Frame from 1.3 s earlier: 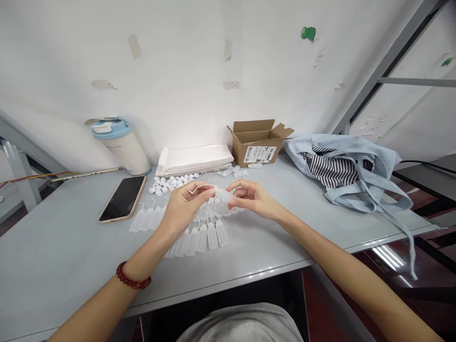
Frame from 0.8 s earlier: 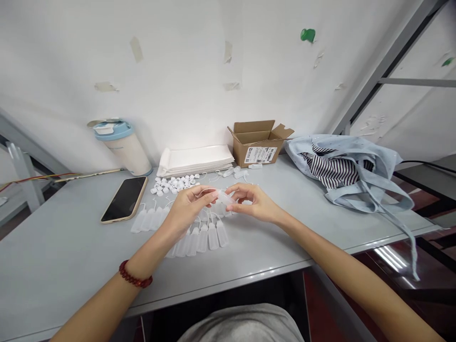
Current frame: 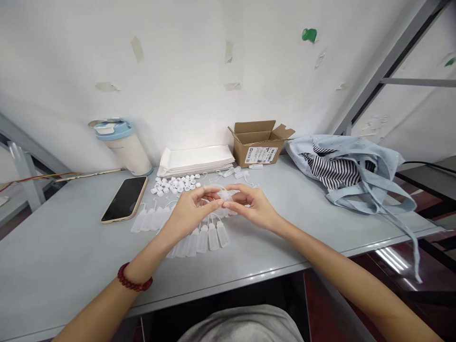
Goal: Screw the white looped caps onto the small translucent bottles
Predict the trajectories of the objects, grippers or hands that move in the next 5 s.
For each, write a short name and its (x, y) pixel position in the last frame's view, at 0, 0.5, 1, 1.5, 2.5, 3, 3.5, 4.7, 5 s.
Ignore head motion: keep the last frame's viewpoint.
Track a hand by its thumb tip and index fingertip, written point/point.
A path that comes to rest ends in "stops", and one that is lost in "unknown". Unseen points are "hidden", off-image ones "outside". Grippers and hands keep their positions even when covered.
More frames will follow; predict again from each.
small translucent bottle: (226, 197) (231, 203) (237, 231) (234, 231) (231, 234) stops
white looped cap: (222, 194) (229, 190) hidden hidden (227, 222) stops
small translucent bottle: (256, 166) (256, 166) (256, 166) (256, 166) (256, 166) (256, 166) (257, 167) (255, 168) (232, 188)
white looped cap: hidden hidden hidden hidden hidden hidden (248, 172) (221, 190) (219, 185)
left hand: (223, 199)/(221, 192) (232, 211)/(236, 194) (239, 236)/(235, 225) (234, 240)/(228, 228) (207, 194)/(207, 197) (213, 179)/(215, 184) (240, 176)/(246, 181) (222, 192)/(224, 191) (221, 187)/(220, 186)
right hand: (225, 205)/(222, 192) (226, 199)/(227, 194) (232, 226)/(236, 227) (233, 230)/(239, 231) (235, 221)/(249, 225) (260, 174)/(255, 170) (260, 175)/(253, 167) (257, 174)/(252, 167) (235, 191)/(233, 182)

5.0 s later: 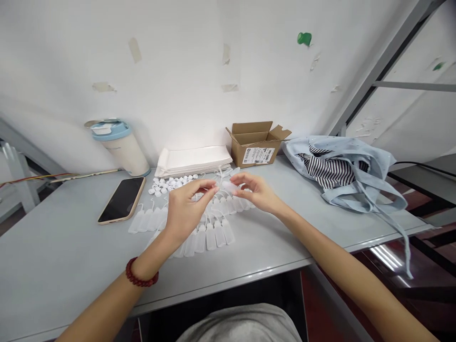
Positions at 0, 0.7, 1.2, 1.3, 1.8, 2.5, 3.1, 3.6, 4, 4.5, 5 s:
small translucent bottle: (229, 187) (225, 195) (226, 193) (229, 191) (233, 202) (239, 225) (237, 230) stops
white looped cap: (217, 185) (219, 191) (223, 188) (226, 184) (230, 193) (236, 214) (235, 217) (233, 219) stops
left hand: (218, 187)/(217, 186) (225, 192)/(219, 190) (228, 196)/(224, 189) (229, 198)/(225, 184) (233, 210)/(236, 193) (243, 235)/(240, 220) (241, 239)/(235, 229) (241, 239)/(235, 233) (231, 218)/(230, 214) (192, 185)/(200, 186) (212, 178)/(221, 181)
right hand: (233, 191)/(231, 182) (228, 203)/(224, 184) (227, 201)/(223, 186) (229, 198)/(225, 184) (232, 200)/(228, 196) (239, 221)/(244, 225) (241, 229)/(244, 229) (240, 230)/(243, 231) (240, 229)/(244, 228) (249, 181)/(243, 182) (250, 180)/(242, 180)

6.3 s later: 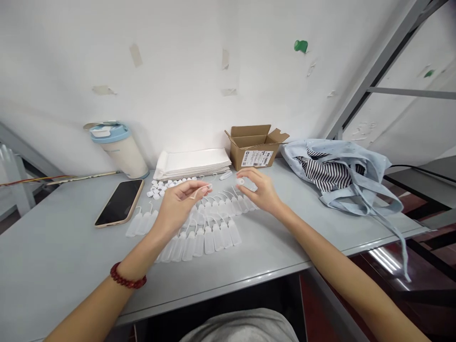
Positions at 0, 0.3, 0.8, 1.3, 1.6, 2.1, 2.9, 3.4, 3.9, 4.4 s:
small translucent bottle: (239, 181) (223, 194) (225, 197) (225, 201) (226, 201) (231, 198) (235, 211) (246, 230) (244, 232) (244, 233)
white looped cap: (209, 188) (216, 194) (218, 196) (217, 199) (219, 200) (224, 194) (232, 200) (240, 219) hidden hidden
left hand: (209, 186)/(209, 186) (217, 193)/(218, 192) (221, 199)/(219, 195) (221, 202)/(219, 201) (223, 201)/(220, 201) (222, 203)/(223, 197) (237, 221)/(239, 208) (248, 239)/(247, 224) (245, 240)/(242, 228) (245, 241)/(241, 228)
right hand: (238, 184)/(236, 180) (225, 201)/(217, 192) (223, 205)/(218, 187) (222, 208)/(218, 195) (223, 204)/(217, 199) (222, 201)/(228, 196) (230, 210)/(237, 205) (246, 223)/(248, 223) (246, 224)/(247, 225) (244, 226)/(246, 227)

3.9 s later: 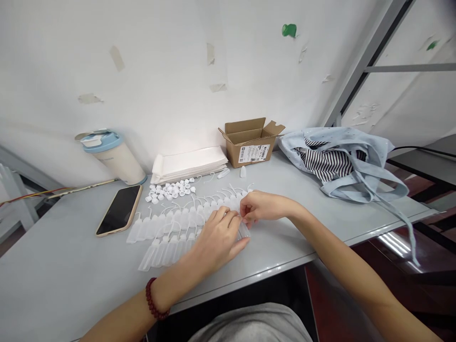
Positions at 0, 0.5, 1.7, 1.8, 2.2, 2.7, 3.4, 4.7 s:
small translucent bottle: (243, 172) (243, 172) (249, 166) (249, 167) (243, 169) (224, 189) (225, 191) (232, 200)
white looped cap: hidden hidden hidden (207, 179) (212, 178) (205, 190) (213, 192) (231, 189)
left hand: (246, 238)/(242, 225) (245, 239)/(241, 226) (200, 182)/(202, 185) (204, 184)/(205, 187) (211, 182)/(207, 187) (206, 189)/(198, 197) (211, 192)/(206, 202) (237, 208)/(236, 192)
right hand: (245, 221)/(246, 222) (244, 224)/(246, 225) (253, 171)/(248, 169) (251, 171)/(247, 165) (244, 175)/(239, 166) (229, 194)/(218, 181) (226, 197)/(217, 184) (226, 201)/(235, 192)

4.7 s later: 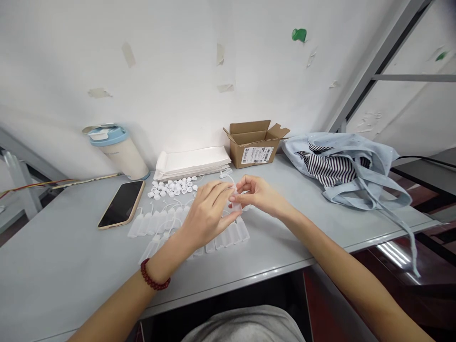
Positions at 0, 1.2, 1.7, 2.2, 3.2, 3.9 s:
small translucent bottle: (235, 199) (252, 226) stops
white looped cap: (234, 189) hidden hidden (247, 216) stops
small translucent bottle: (226, 172) (226, 172) (226, 172) (226, 172) (232, 171) (216, 193)
left hand: (240, 209)/(239, 192) (255, 234)/(248, 224) (255, 236)/(248, 223) (247, 219)/(242, 209) (202, 174)/(204, 177) (206, 189)/(206, 191)
right hand: (229, 200)/(238, 192) (254, 222)/(259, 227) (254, 222)/(261, 226) (245, 200)/(248, 206) (239, 174)/(229, 170) (220, 199)/(209, 188)

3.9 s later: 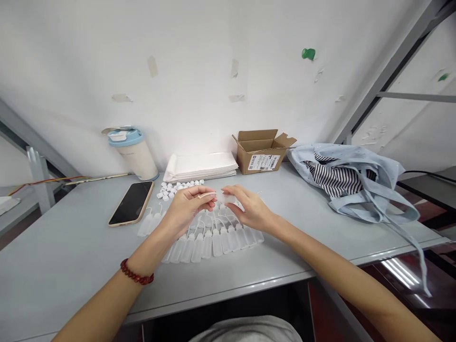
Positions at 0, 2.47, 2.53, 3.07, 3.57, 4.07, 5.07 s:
small translucent bottle: (227, 197) (246, 176) (246, 176) (242, 182) (230, 193) (229, 199) (230, 201)
white looped cap: hidden hidden hidden (207, 183) (220, 189) (222, 197) (224, 200)
left hand: (217, 193)/(216, 194) (204, 189)/(210, 192) (203, 186)/(208, 190) (204, 186)/(206, 190) (221, 188)/(220, 190) (225, 196)/(223, 201) (228, 199)/(227, 204)
right hand: (230, 203)/(220, 192) (243, 179)/(243, 175) (243, 180)/(243, 176) (239, 185)/(238, 180) (230, 199)/(223, 190) (236, 200)/(221, 195) (231, 200)/(227, 198)

